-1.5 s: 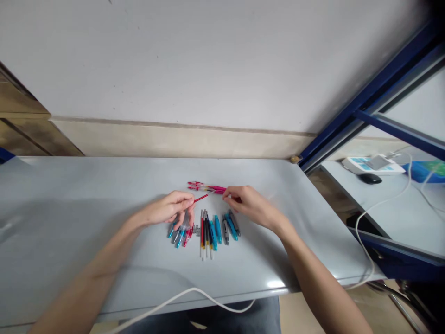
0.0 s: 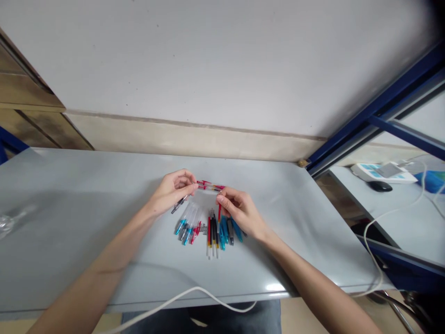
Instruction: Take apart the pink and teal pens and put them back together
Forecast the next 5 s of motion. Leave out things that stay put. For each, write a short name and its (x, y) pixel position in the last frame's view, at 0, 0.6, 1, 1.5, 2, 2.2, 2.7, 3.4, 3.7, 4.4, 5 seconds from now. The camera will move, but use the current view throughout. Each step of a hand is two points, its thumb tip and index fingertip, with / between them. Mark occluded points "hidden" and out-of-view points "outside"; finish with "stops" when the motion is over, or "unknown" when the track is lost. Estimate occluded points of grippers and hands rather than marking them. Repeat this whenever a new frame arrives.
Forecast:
red ink refill: (220, 212) (222, 228) (221, 233) (218, 228) stops
clear pen barrel with gray clip: (181, 200) (181, 210) (178, 215) (177, 219) stops
pink pen grip: (228, 192) (228, 192) (228, 192) (229, 191) (226, 192) (226, 190) (217, 188) (214, 190) (213, 193) (219, 192) hidden
left hand: (202, 185)/(194, 185) (190, 193)/(188, 193) (193, 199)/(187, 199) (194, 189)/(191, 196) (197, 186)/(202, 183) (204, 190)/(208, 181) (191, 193)/(202, 194) (193, 195)/(206, 196) (190, 197)/(200, 199) (195, 193)/(204, 194) (199, 191)/(212, 188)
right hand: (217, 196)/(225, 210) (219, 207)/(228, 215) (217, 211)/(227, 219) (228, 192)/(228, 194) (228, 189)/(224, 193) (226, 188)/(223, 191) (219, 186)/(210, 189) (214, 193)/(209, 191) (214, 194)/(209, 197) (221, 191)/(211, 192) (214, 192)/(207, 191)

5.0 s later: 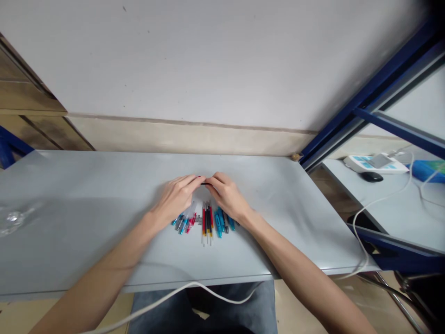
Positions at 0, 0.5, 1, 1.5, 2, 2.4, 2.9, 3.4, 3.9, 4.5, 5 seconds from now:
clear pen barrel with pink clip: hidden hidden hidden hidden hidden hidden hidden hidden (193, 185) (193, 184) (180, 197)
pink pen grip: hidden hidden (209, 204) (219, 198) (229, 193) (236, 189) (236, 209) (243, 217) stops
black ink refill: (204, 184) (195, 173) (203, 179) (201, 177) (201, 179) (201, 178) (202, 177) (209, 182) (212, 203) (215, 205) (215, 216)
left hand: (194, 185)/(205, 181) (183, 176)/(182, 184) (189, 182)/(189, 189) (189, 181)/(189, 189) (190, 182)/(191, 190) (190, 182)/(191, 189) (191, 182)/(191, 189) (199, 185)/(201, 192) (196, 184)/(195, 183) (195, 184)/(192, 185) (190, 183)/(187, 185)
right hand: (207, 185)/(201, 184) (223, 175)/(220, 182) (200, 206)/(199, 207) (201, 209)/(196, 217) (201, 210)/(193, 212) (236, 191)/(228, 193) (234, 196)/(238, 204) (214, 182)/(208, 179) (212, 183)/(214, 196) (211, 192)/(215, 200) (213, 189)/(222, 201)

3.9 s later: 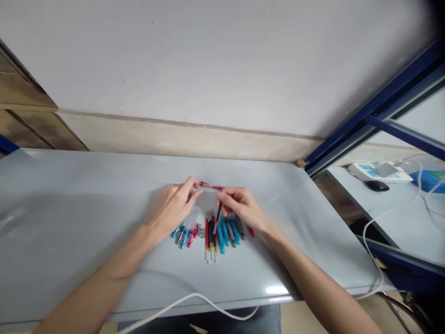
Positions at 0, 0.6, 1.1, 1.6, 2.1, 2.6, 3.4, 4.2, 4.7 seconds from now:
clear pen barrel with pink clip: (196, 192) (196, 191) (182, 205) (167, 220) hidden hidden hidden hidden hidden
black ink refill: (218, 214) (221, 217) (220, 228) hidden hidden hidden hidden hidden hidden
clear pen barrel with pink clip: (206, 185) (206, 185) (206, 185) (206, 185) (205, 189) (200, 196) (204, 195) (202, 195) (203, 199)
pink pen grip: (218, 188) (218, 188) (218, 188) (230, 190) (223, 190) (221, 191) (219, 199) (215, 198) (219, 194)
left hand: (200, 191)/(198, 190) (198, 191)/(195, 192) (192, 190)/(189, 192) (186, 193)/(182, 198) (200, 191)/(203, 186) (200, 198)/(193, 207) (191, 198)/(200, 202) (186, 202)/(195, 203) (192, 201)/(196, 207)
right hand: (219, 192)/(220, 206) (216, 202)/(221, 210) (218, 197)/(227, 211) (228, 190)/(226, 183) (224, 189)/(222, 197) (226, 190)/(218, 198) (220, 191)/(217, 201) (211, 198)/(206, 197) (212, 199)/(211, 200)

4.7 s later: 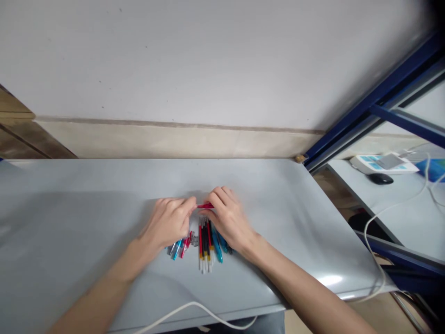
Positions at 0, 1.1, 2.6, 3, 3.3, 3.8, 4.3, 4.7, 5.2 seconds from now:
pink pen grip: (207, 206) (207, 207) (218, 221) (219, 230) (217, 230) (214, 230) (210, 230) (231, 228) (255, 226)
red ink refill: hidden (200, 204) (195, 188) stops
left hand: (184, 209)/(189, 214) (189, 204)/(190, 211) (176, 192)/(180, 201) stops
right hand: (204, 206)/(203, 206) (206, 204)/(205, 211) (207, 226)/(202, 232) (208, 234)/(205, 247) (215, 231)/(214, 248) (215, 222)/(213, 235) (198, 233)/(196, 242) (199, 233)/(197, 246) (251, 204)/(249, 209)

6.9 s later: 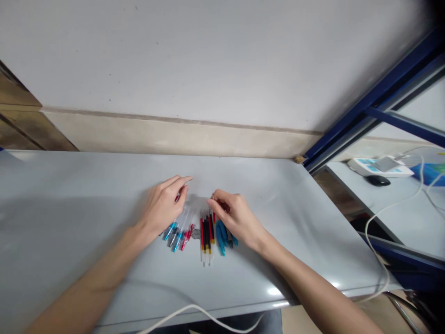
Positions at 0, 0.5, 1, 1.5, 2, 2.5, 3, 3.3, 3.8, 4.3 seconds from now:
clear pen barrel with pink clip: hidden hidden hidden (164, 219) (166, 214) (162, 209) (165, 207) (173, 208) (159, 200) (156, 212)
clear pen barrel with pink clip: (184, 186) (180, 191) (179, 192) (171, 199) (163, 207) (154, 215) (162, 214) (157, 215) (147, 217) (147, 217)
red ink refill: (214, 219) (216, 234) (214, 237) (213, 233) stops
left hand: (186, 187)/(193, 182) (184, 189)/(185, 190) (180, 191)/(182, 192) (179, 190)/(179, 195) (180, 187)/(182, 188) (181, 185)/(180, 179) (177, 186)/(181, 179) (179, 185)/(181, 181) (173, 178)/(168, 178) (174, 186)/(169, 187)
right hand: (210, 200)/(220, 214) (212, 211)/(221, 222) (212, 215)/(222, 225) (220, 202)/(230, 209) (222, 199)/(232, 207) (226, 190)/(237, 200) (223, 193)/(233, 202) stops

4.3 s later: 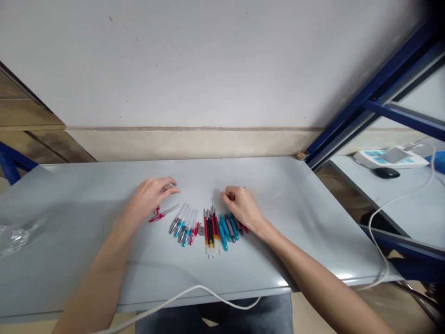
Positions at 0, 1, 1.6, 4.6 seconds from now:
clear pen barrel with pink clip: (165, 212) (173, 216) stops
clear pen barrel with pink clip: (156, 218) (169, 216) (172, 216) (173, 213)
left hand: (179, 189)/(176, 190) (183, 207)/(185, 202) (184, 207)/(189, 194) (161, 211)/(151, 223)

